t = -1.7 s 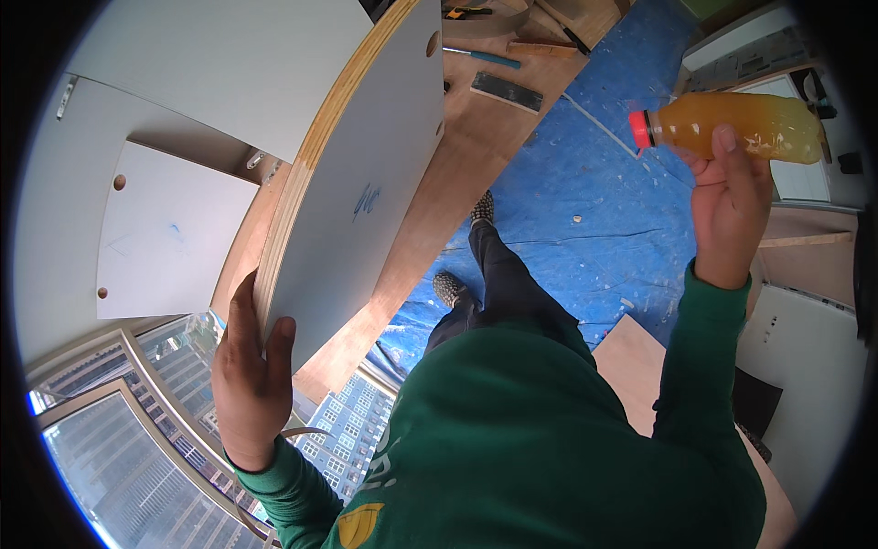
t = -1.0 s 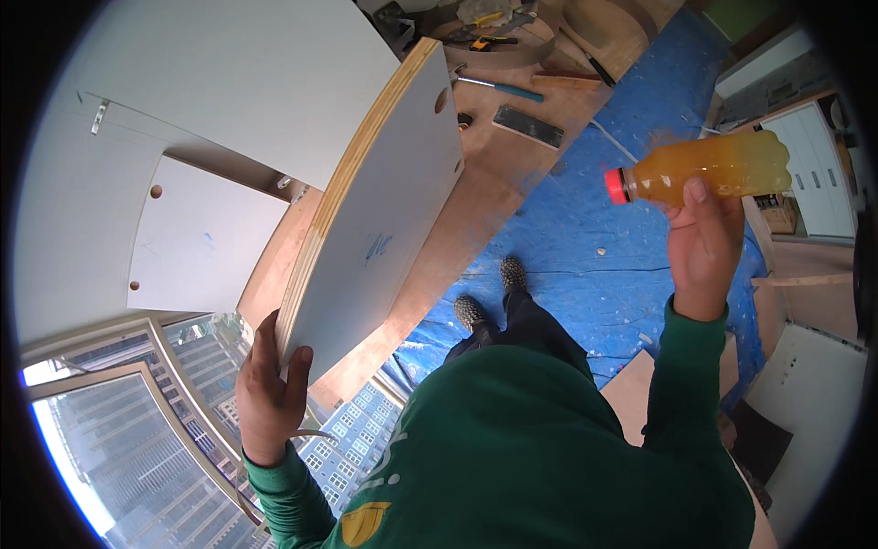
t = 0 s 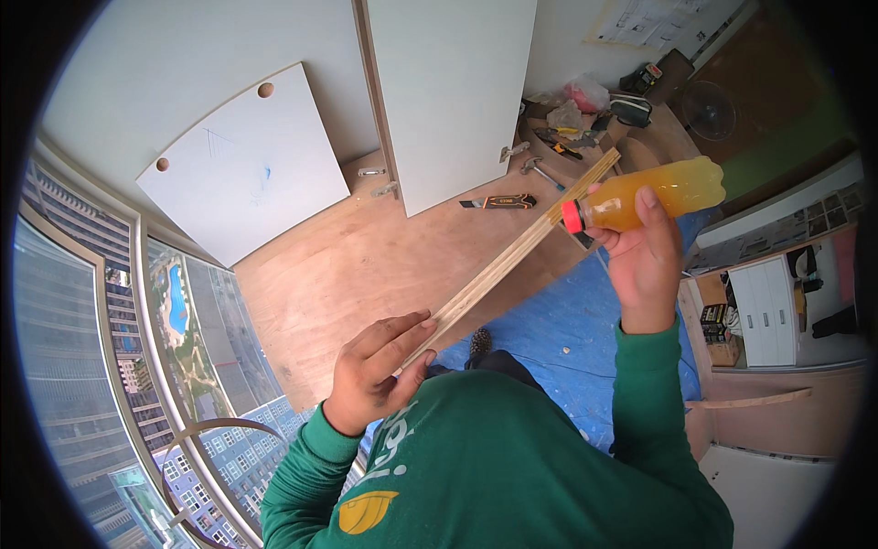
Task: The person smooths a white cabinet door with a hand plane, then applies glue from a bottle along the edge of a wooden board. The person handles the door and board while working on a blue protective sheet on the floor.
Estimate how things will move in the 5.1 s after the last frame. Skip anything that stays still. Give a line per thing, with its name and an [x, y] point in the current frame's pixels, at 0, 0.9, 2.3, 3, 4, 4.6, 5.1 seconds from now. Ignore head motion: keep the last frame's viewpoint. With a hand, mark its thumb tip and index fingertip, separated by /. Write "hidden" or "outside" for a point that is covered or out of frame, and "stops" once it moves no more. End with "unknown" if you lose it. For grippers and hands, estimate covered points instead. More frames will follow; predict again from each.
plastic bottle of yellow glue with red cap: [645, 195] [607, 174] [594, 173] [585, 151] [572, 148] [595, 148] [615, 129]
plywood board with white and brown faces: [505, 261] [478, 251] [477, 257] [473, 253] [470, 248] [474, 248] [478, 246]
left hand: [428, 356]/[433, 322] [443, 331]/[423, 296] stops
right hand: [648, 191]/[626, 175] [600, 163]/[591, 163] [547, 193]/[560, 177] [543, 173]/[554, 163] [523, 175]/[537, 165] [542, 179]/[556, 167] [571, 145]/[582, 139]

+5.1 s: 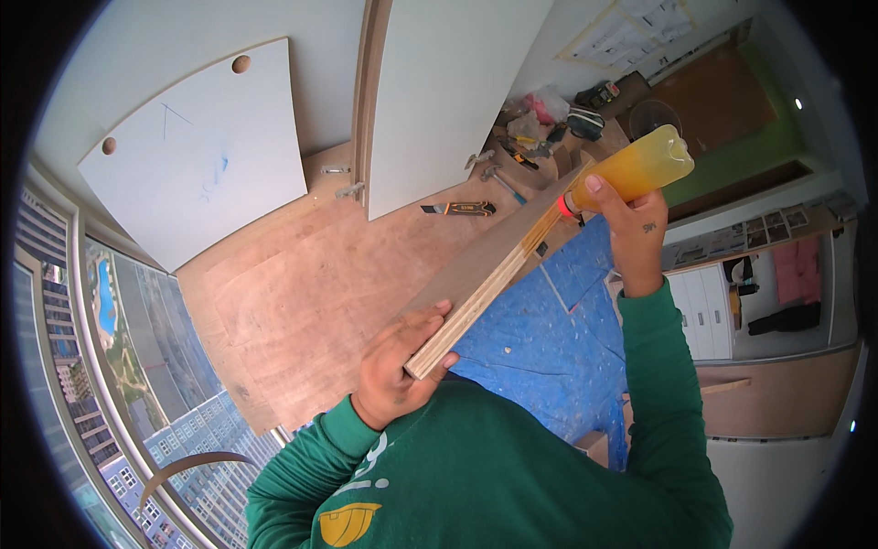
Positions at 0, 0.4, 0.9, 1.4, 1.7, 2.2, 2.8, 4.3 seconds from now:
plastic bottle of yellow glue with red cap: [631, 170] [617, 174] [595, 207] [606, 203] [599, 204] [602, 225] [608, 237] [605, 211]
plywood board with white and brown faces: [494, 269] [490, 270] [481, 273] [476, 273] [474, 274] [479, 277] [483, 280] [492, 275]
right hand: [590, 178]/[597, 172] [575, 185]/[582, 179] [543, 239]/[552, 221] [603, 201]/[587, 190] [595, 201]/[580, 192] [553, 241]/[563, 225] [557, 256]/[566, 240] [547, 235]/[554, 224]

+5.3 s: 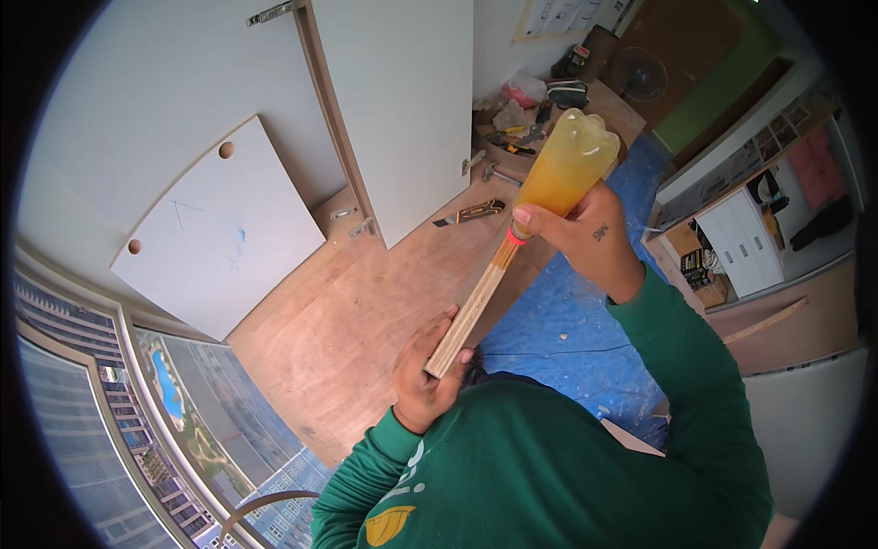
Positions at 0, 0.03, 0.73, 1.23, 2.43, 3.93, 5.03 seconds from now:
plastic bottle of yellow glue with red cap: [565, 167] [567, 157] [585, 132] [587, 140] [579, 201] [563, 209] [557, 211]
plywood board with white and brown faces: [495, 272] [495, 268] [501, 263] [501, 264] [481, 273] stops
left hand: [473, 349]/[448, 322] [473, 348]/[448, 322] [474, 346]/[450, 319] [476, 347]/[452, 320] [485, 343]/[461, 312] [485, 341]/[461, 310] [491, 347]/[469, 317]
right hand: [516, 217]/[527, 203] [519, 204]/[530, 191] [546, 156]/[554, 149] [543, 169]/[551, 161] [583, 196]/[563, 185] [523, 258]/[529, 228] [511, 252]/[518, 235]

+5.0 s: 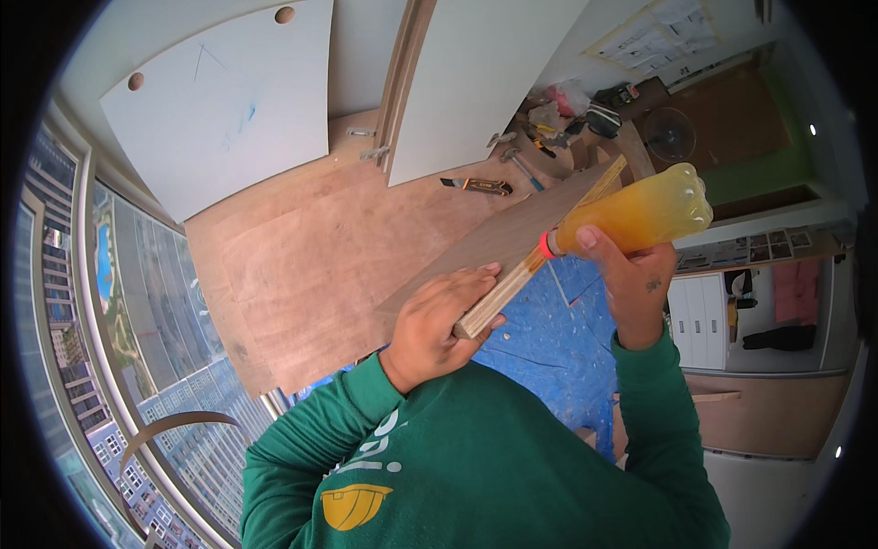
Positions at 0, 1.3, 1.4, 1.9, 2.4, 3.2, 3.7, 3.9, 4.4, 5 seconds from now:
plastic bottle of yellow glue with red cap: [634, 214] [680, 195] [672, 192] [641, 211] [614, 151] [555, 190] [625, 228] [618, 230] [615, 227] [617, 239]
plywood board with white and brown faces: [519, 244] [543, 245] [543, 245] [529, 246] [521, 260] [504, 259] [516, 249] [511, 248] [505, 244] [503, 242]
left hand: [498, 322]/[493, 283] [489, 322]/[483, 287] [489, 323]/[484, 286] [493, 327]/[489, 288] [505, 336]/[505, 298] [507, 341]/[506, 302] [502, 326]/[497, 285] [500, 322]/[495, 280] [500, 317]/[492, 275] [498, 317]/[489, 274]
right hand: [576, 233]/[586, 220] [650, 192]/[650, 182] [647, 190]/[646, 180] [594, 230]/[594, 221] [606, 144]/[592, 150] [538, 190]/[529, 196] [645, 222]/[612, 198] [636, 225]/[610, 203] [624, 222]/[608, 198] [570, 266]/[587, 217]

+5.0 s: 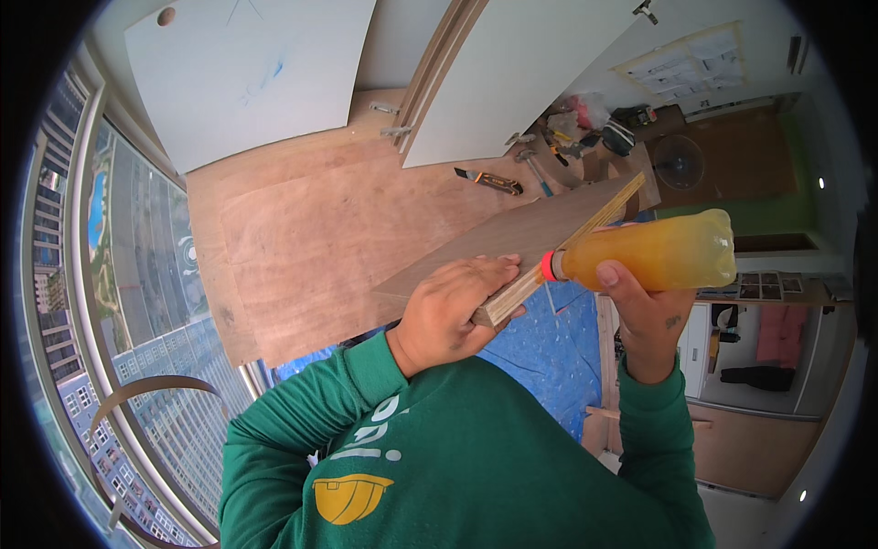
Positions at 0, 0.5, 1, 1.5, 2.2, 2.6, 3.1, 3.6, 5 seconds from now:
plastic bottle of yellow glue with red cap: [645, 254] [646, 262] [661, 243] [650, 247] [645, 265] [670, 231] [638, 265] [625, 293] [624, 291]
plywood board with white and brown faces: [530, 240] [534, 240] [537, 240] [538, 235] [546, 237] [550, 242] [571, 229] [554, 232] [529, 238]
left hand: [512, 314]/[513, 269] [511, 312]/[511, 268] [510, 309]/[512, 268] [509, 309]/[511, 269] [507, 312]/[509, 270] [504, 311]/[504, 270] [498, 312]/[499, 272] [491, 318]/[503, 276] [500, 305]/[509, 261]
right hand: [598, 273]/[618, 228] [590, 275]/[610, 238] [611, 248]/[624, 231] [588, 257]/[601, 245] [577, 284]/[591, 254] [625, 233]/[630, 224] [581, 274]/[596, 262] [561, 322]/[585, 262] [559, 309]/[579, 268]

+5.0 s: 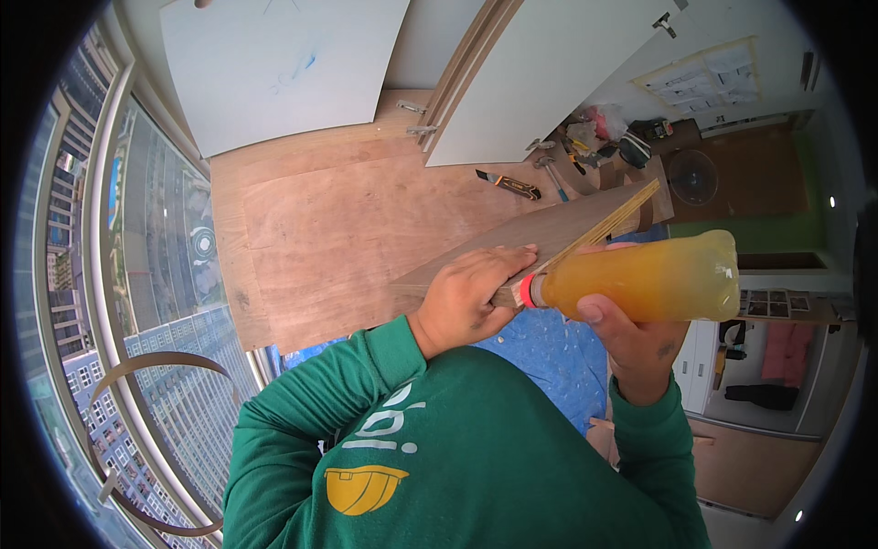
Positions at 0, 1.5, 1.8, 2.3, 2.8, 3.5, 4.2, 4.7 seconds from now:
plastic bottle of yellow glue with red cap: [639, 280] [660, 255] [654, 256] [668, 247] [638, 229] [651, 237] [636, 258] [634, 271]
left hand: [519, 297]/[530, 254] [505, 297]/[523, 257] [496, 299]/[522, 257] [491, 295]/[520, 254] [496, 294]/[520, 251] [497, 294]/[521, 250] [501, 296]/[522, 252] [505, 294]/[522, 251]
right hand: [579, 295]/[598, 258] [602, 263]/[613, 248] [580, 278]/[594, 249] [619, 252]/[627, 232] [639, 225]/[630, 214] [600, 253]/[614, 226] [571, 284]/[584, 241] [558, 303]/[576, 250]

